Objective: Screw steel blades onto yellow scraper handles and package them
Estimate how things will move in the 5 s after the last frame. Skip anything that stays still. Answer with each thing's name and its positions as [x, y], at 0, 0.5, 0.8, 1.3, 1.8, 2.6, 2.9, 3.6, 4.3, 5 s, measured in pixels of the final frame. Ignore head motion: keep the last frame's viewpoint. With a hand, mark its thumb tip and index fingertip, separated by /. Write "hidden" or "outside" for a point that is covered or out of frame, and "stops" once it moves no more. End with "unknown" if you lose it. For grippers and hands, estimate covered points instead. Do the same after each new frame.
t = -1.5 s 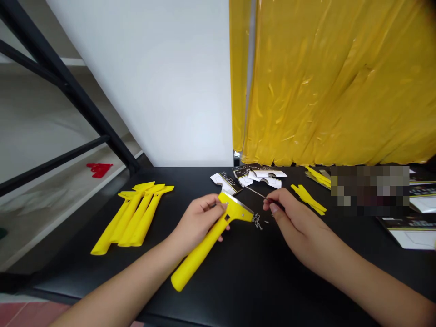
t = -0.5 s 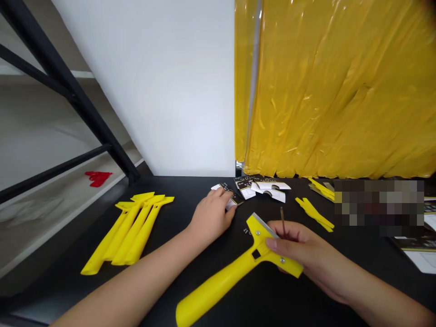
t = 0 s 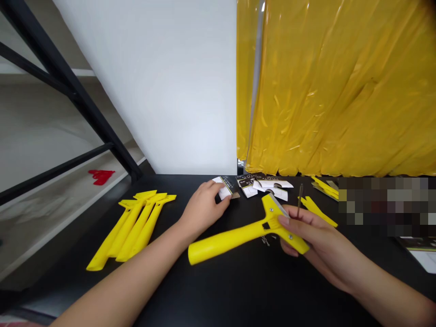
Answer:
assembled yellow scraper with blade: [249, 233] [285, 169] [280, 171] [281, 171] [284, 177] [282, 197] [283, 191] [281, 196] [278, 206] [263, 218]
thin metal screwdriver: [299, 202] [334, 177] [326, 178] [340, 173] [353, 170] [355, 173] [351, 175] [346, 186] [338, 181] [301, 185]
folded black and white packaging card: [226, 188] [233, 177] [234, 178] [231, 176] [226, 180] [234, 186] [230, 185] [234, 198] [254, 220] [261, 220]
left hand: [230, 197]/[230, 191] [220, 177]/[224, 178] [221, 177]/[223, 180] [217, 176]/[221, 175] [213, 174]/[218, 172] [217, 177]/[220, 176] [215, 179]/[219, 177] [223, 186]/[223, 186] [236, 190]/[245, 205] [259, 235]/[258, 236]
right hand: [277, 216]/[276, 223] [311, 185]/[313, 197] [305, 191]/[308, 198] [312, 186]/[314, 193] [323, 182]/[329, 198] [319, 188]/[324, 197] [315, 187]/[319, 192] [308, 198]/[306, 193] [305, 196]/[307, 201] [289, 199]/[288, 211]

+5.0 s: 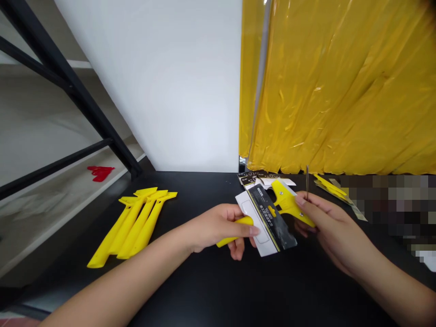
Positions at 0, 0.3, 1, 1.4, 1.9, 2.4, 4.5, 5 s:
assembled yellow scraper with blade: [268, 216] [266, 214] [236, 237] [236, 237] [236, 237] [241, 239] outside outside
thin metal screwdriver: [307, 183] [317, 179] [296, 194] [294, 196] [291, 204] [299, 194] hidden hidden
folded black and white packaging card: [266, 219] [265, 215] [265, 219] [264, 220] [265, 217] [269, 213] outside outside
yellow scraper handle: [138, 223] [138, 223] [138, 223] [138, 223] [138, 223] [138, 223] hidden [150, 205]
left hand: [264, 234]/[263, 235] [262, 227]/[261, 229] [262, 230]/[264, 233] [261, 225]/[263, 232] [262, 227]/[265, 235] [265, 224]/[267, 232] [168, 212]/[167, 202] [161, 202]/[167, 193]
right hand: [295, 197]/[293, 209] [300, 194]/[294, 195] [283, 211]/[276, 208] [289, 207]/[274, 209] [277, 216]/[286, 227] [282, 207]/[285, 219] unknown

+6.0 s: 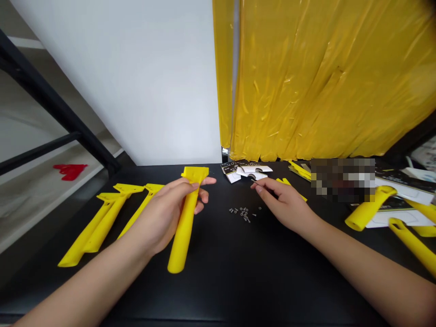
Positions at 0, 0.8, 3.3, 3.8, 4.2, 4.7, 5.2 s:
thin metal screwdriver: [259, 183] [257, 201] [304, 175] [302, 176] [302, 176] [290, 167] [265, 197]
yellow scraper handle: [187, 213] [220, 216] [200, 228] [202, 229] [202, 232] [201, 234] [203, 240]
steel scraper blade: hidden hidden hidden [298, 178] [298, 178] [282, 173] [251, 208]
left hand: [202, 182]/[213, 183] [237, 221]/[226, 181] [226, 202]/[224, 210] [228, 203]/[225, 211] [230, 206]/[224, 214] [230, 207]/[225, 215] [236, 215]/[235, 223]
right hand: [256, 188]/[252, 191] [244, 210]/[248, 221] [303, 179]/[305, 175] [300, 184]/[303, 180] [300, 184]/[303, 180] [275, 176]/[285, 187] [247, 216]/[265, 217]

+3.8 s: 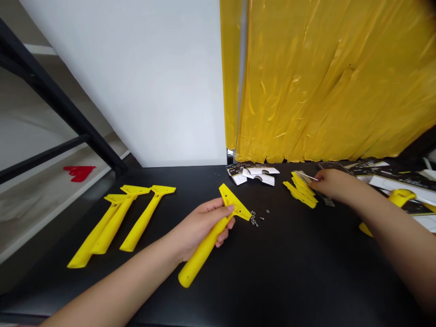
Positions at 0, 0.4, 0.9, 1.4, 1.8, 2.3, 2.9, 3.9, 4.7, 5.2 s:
thin metal screwdriver: [311, 178] [311, 177] [300, 168] [275, 200] [271, 219] [266, 243] [259, 221] hidden hidden [294, 179]
yellow scraper handle: [213, 234] [212, 236] [213, 240] [216, 247] [215, 245] [215, 253] [215, 248] [223, 264] [217, 271] [210, 262]
steel scraper blade: [307, 180] [306, 180] [291, 175] [261, 211] [260, 219] [258, 230] [256, 240] [258, 234] [257, 242] [246, 226]
left hand: [236, 206]/[233, 214] [238, 209]/[233, 218] [239, 210]/[234, 218] [245, 219]/[244, 227] [245, 215]/[243, 226] [251, 229]/[246, 239] [244, 216]/[245, 238] [258, 238]/[255, 249] [261, 244]/[254, 256] [250, 227]/[245, 241]
right hand: [309, 186]/[311, 182] [309, 186]/[312, 182] [285, 178]/[295, 189] [256, 220]/[275, 221] [255, 224]/[261, 233] [261, 248]/[260, 251] [259, 245]/[273, 247] [249, 218]/[258, 229] [245, 229]/[257, 238] [292, 184]/[295, 186]

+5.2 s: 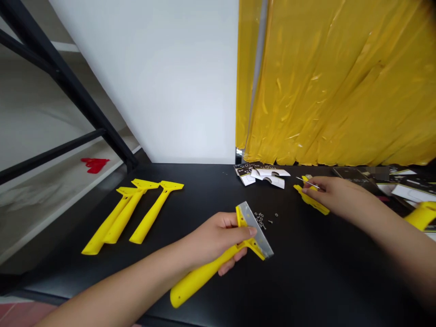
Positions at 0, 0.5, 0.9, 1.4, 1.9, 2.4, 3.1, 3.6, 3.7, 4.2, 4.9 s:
thin metal screwdriver: [308, 183] [305, 188] [286, 194] [273, 207] [273, 209] [270, 208] [272, 208] [273, 206] [272, 208] [270, 211] [267, 213]
yellow scraper handle: [218, 262] [218, 261] [218, 262] [222, 268] [219, 268] [223, 267] [224, 267] [223, 267] [223, 267] [225, 267] [226, 269]
steel scraper blade: [257, 229] [257, 229] [256, 228] [259, 230] [256, 232] [258, 236] [258, 236] [258, 237] [258, 237] [261, 235] [266, 232]
yellow plastic clamp plate: [311, 201] [311, 204] [286, 215] [270, 229] [263, 231] [263, 231] [264, 231] [264, 232] [264, 232] [260, 235] [261, 237]
left hand: [261, 230]/[255, 244] [260, 231]/[254, 245] [259, 230]/[254, 242] [259, 229]/[260, 239] [256, 230]/[259, 239] [259, 235]/[261, 239] [255, 229]/[260, 240] [256, 232]/[259, 248] [256, 233]/[259, 249] [259, 234]/[260, 242] [267, 234]/[264, 247]
right hand: [305, 188]/[308, 191] [300, 198]/[314, 200] [276, 204]/[284, 214] [258, 216]/[274, 230] [260, 220]/[260, 227] [257, 219]/[262, 228] [259, 220]/[267, 229] [260, 221]/[267, 231] [260, 220]/[266, 232] [257, 223]/[265, 231] [255, 230]/[266, 236]

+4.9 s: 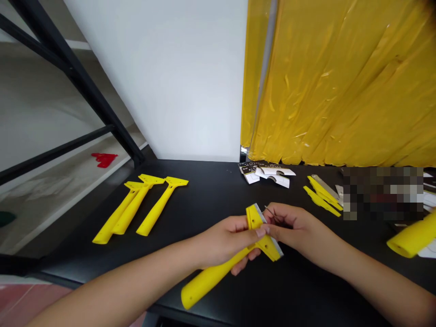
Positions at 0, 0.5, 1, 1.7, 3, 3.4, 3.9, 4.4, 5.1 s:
thin metal screwdriver: [270, 211] [272, 210] [274, 209] [274, 205] [285, 202] [286, 200] [288, 198] [290, 203] [282, 210]
yellow scraper handle: [228, 263] [227, 260] [228, 261] [226, 260] [237, 219] [229, 247] [226, 247] [224, 247] [220, 239]
steel scraper blade: [269, 229] [268, 228] [270, 228] [268, 227] [262, 200] [256, 201] [251, 198] [253, 199] [239, 188]
yellow plastic clamp plate: [264, 233] [262, 231] [264, 232] [261, 231] [257, 205] [253, 210] [249, 207] [250, 208] [238, 196]
left hand: [270, 230]/[266, 244] [265, 232]/[265, 241] [266, 233]/[265, 243] [266, 232]/[274, 242] [259, 219]/[237, 176] [257, 209]/[253, 227] [250, 205]/[247, 230] [250, 206]/[246, 230] [239, 195]/[238, 220]
right hand: [258, 226]/[269, 233] [262, 221]/[270, 231] [264, 221]/[272, 232] [264, 218]/[271, 229] [265, 215]/[276, 226] [267, 213]/[271, 224] [276, 203]/[280, 222] [274, 214]/[279, 225] [279, 213]/[273, 212]

